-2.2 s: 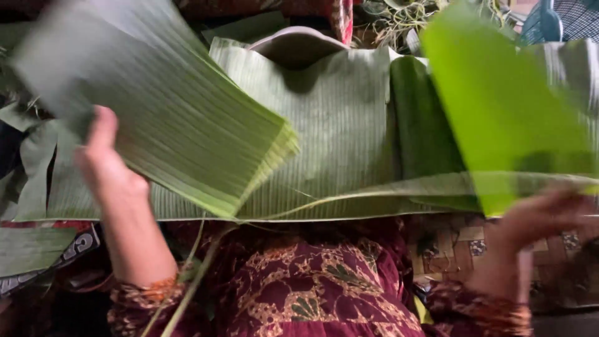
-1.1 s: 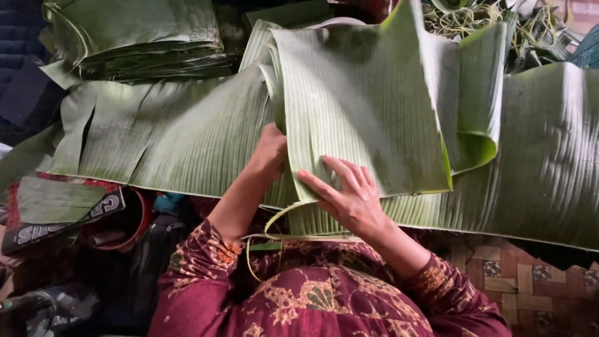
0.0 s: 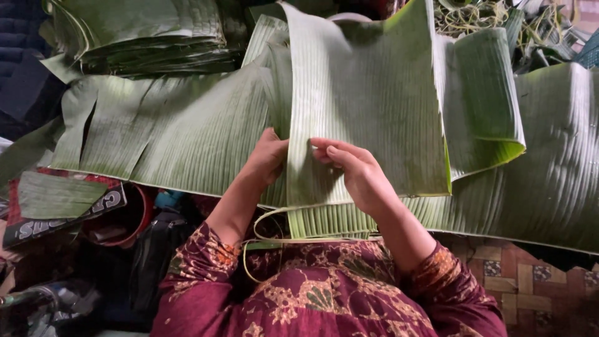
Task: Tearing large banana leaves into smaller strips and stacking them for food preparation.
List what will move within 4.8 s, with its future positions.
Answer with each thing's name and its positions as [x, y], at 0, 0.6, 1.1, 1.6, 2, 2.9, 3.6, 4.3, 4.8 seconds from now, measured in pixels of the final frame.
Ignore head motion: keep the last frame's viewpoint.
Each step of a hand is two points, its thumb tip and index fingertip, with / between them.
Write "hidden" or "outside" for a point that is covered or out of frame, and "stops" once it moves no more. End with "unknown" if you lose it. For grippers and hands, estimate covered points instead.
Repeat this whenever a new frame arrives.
stack of torn banana leaf pieces: [276, 89] [273, 90] [275, 93] [325, 229] [270, 97] [262, 90] [268, 103] [277, 103] [313, 113]
folded banana leaf: [388, 108] [386, 107] [384, 101] [371, 97] [388, 103] [428, 127] [419, 125] [416, 123] [445, 119]
narrow banana leaf strip: hidden hidden hidden hidden hidden [236, 138] [241, 140] [250, 141] [233, 144]
left hand: [307, 136]/[304, 136] [304, 135]/[305, 142] [299, 138]/[309, 149] [303, 147]/[296, 150] [300, 127]/[281, 134] [291, 126]/[265, 112] [301, 130]/[260, 114] [327, 122]/[267, 107] [318, 136]/[287, 104]
right hand: [328, 148]/[313, 137] [316, 153]/[303, 137] [307, 170]/[295, 147] [303, 165]/[299, 145] [282, 252]/[248, 269] [586, 198]/[592, 207] [361, 150]/[373, 150] [353, 147]/[371, 150] [378, 131]/[371, 129]

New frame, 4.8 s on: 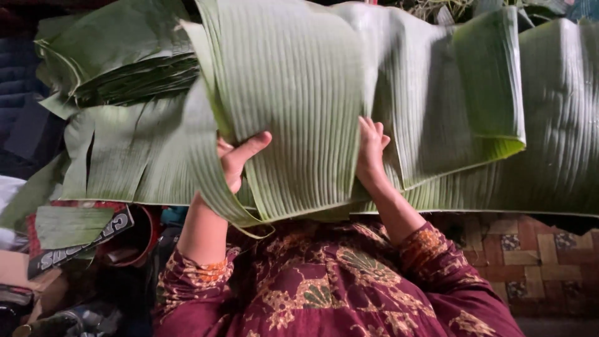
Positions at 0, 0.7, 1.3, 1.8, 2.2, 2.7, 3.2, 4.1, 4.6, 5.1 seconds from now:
stack of torn banana leaf pieces: [281, 117] [167, 99] [258, 106] [254, 108] [253, 99] [299, 116] [285, 130] [208, 96] [260, 86] [288, 138]
folded banana leaf: [412, 103] [415, 116] [368, 116] [366, 121] [377, 114] [409, 123] [404, 101] [411, 106] [361, 117] [352, 115]
narrow banana leaf strip: [206, 159] [162, 206] [175, 276] [158, 270] [158, 267] [151, 263] [170, 276] [169, 283] [174, 255] [172, 255]
left hand: [288, 139]/[255, 112] [120, 115]/[115, 103] [264, 107]/[246, 118] [294, 116]/[271, 130] [293, 111]/[266, 134] [283, 125]/[282, 123] [286, 118]/[259, 125] [140, 88]/[141, 82] [274, 94]/[259, 113] [304, 116]/[280, 128]
right hand: [355, 124]/[350, 123] [348, 187]/[335, 166] [307, 206]/[286, 189] [346, 181]/[340, 173] [344, 165]/[335, 153] [371, 20]/outside [304, 179]/[295, 153] [376, 182]/[372, 161] [292, 218]/[277, 191] [362, 140]/[370, 136]

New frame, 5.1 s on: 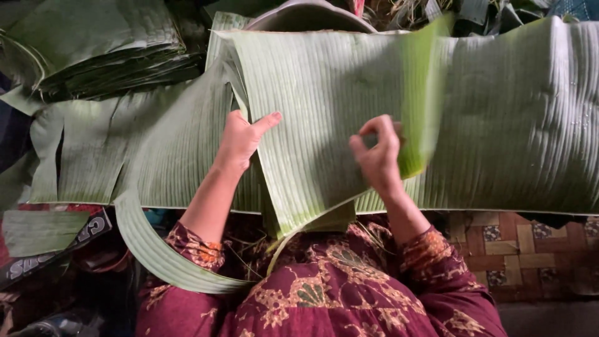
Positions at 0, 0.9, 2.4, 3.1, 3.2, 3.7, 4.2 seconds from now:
stack of torn banana leaf pieces: [281, 136] [292, 124] [302, 121] [303, 122] [304, 122] [303, 108] [318, 105]
narrow banana leaf strip: [159, 258] [163, 264] [168, 249] [169, 246] [169, 246] [165, 251] [164, 252]
left hand: [298, 113]/[273, 125] [298, 112]/[289, 110] [272, 91]/[255, 111] [308, 114]/[281, 132] [290, 118]/[292, 114] [282, 116]/[271, 130] [287, 122]/[286, 116]
right hand: [355, 138]/[363, 134] [333, 137]/[356, 133] [295, 212]/[280, 197] [349, 143]/[357, 143] [347, 144]/[355, 145] [352, 122]/[394, 86] [356, 124]/[380, 92]

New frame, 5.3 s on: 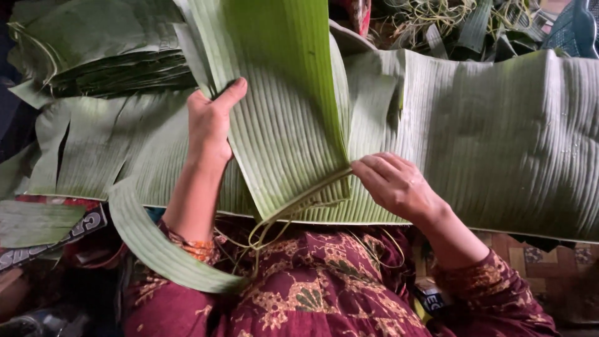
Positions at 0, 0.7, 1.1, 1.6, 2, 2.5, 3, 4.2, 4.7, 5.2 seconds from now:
stack of torn banana leaf pieces: [276, 103] [206, 68] [106, 62] outside [7, 5] [115, 9] stops
narrow banana leaf strip: [159, 249] [212, 235] [207, 229] [304, 156] [300, 171] [298, 139] [271, 117] [205, 6] [224, 44] [214, 59]
bunch of stringy leaf edge trimmings: [267, 232] [298, 180] [314, 164] [403, 137] [396, 130] [399, 95] [340, 62] hidden hidden hidden
left hand: [255, 85]/[243, 79] [164, 44]/[172, 62] [152, 66]/[159, 81] outside [104, 53]/[112, 57] [98, 42]/[116, 63] [319, 99]/[339, 59] [190, 19]/[188, 16] [236, 45]/[235, 23] [218, 82]/[219, 71]
right hand: [359, 172]/[351, 165] [314, 139]/[317, 121] [317, 130]/[329, 155] [410, 128]/[412, 158] [404, 132]/[403, 162] [404, 99]/[399, 131] outside/[370, 47] unknown

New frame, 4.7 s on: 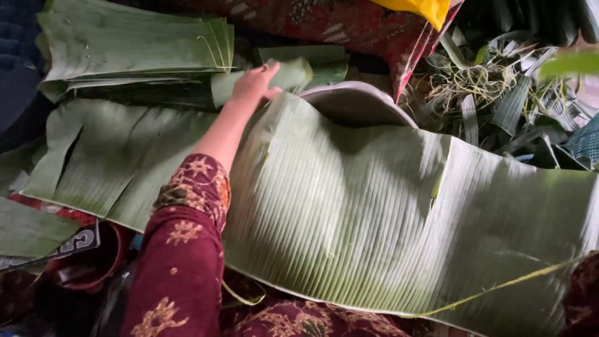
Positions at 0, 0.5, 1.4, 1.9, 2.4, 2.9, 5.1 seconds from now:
long banana leaf with split end: [332, 206] [332, 206] [332, 206] [332, 206] [332, 206] [332, 206] [492, 169]
narrow banana leaf strip: [262, 81] [251, 96] stops
bunch of stringy leaf edge trimmings: hidden hidden [444, 244] [510, 147] [452, 212] [468, 97] hidden
left hand: [273, 85]/[276, 65] [260, 122]/[263, 113] [191, 186]/[192, 178] [156, 233]/[158, 233] [173, 250]/[179, 250] [173, 241]/[182, 241] [393, 131]/[405, 103]

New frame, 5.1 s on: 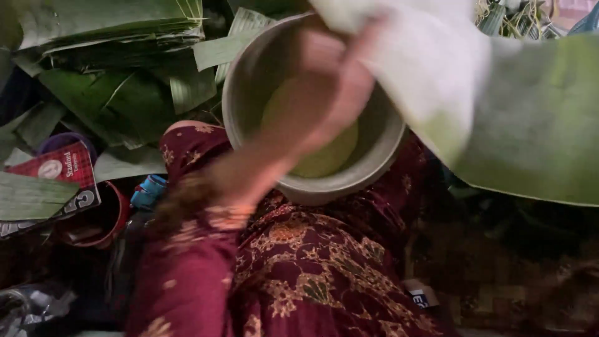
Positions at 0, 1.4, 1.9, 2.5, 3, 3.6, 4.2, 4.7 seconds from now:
long banana leaf with split end: [487, 103] [536, 117] [555, 115] [543, 114] [572, 125] [566, 132] [577, 133] [572, 110]
left hand: [380, 69]/[391, 34] [390, 170]/[400, 129] [504, 152]/[515, 140] [473, 203]/[486, 194] [394, 129]/[390, 94] [425, 126]/[415, 102] [452, 141]/[451, 109] [449, 99]/[454, 55]

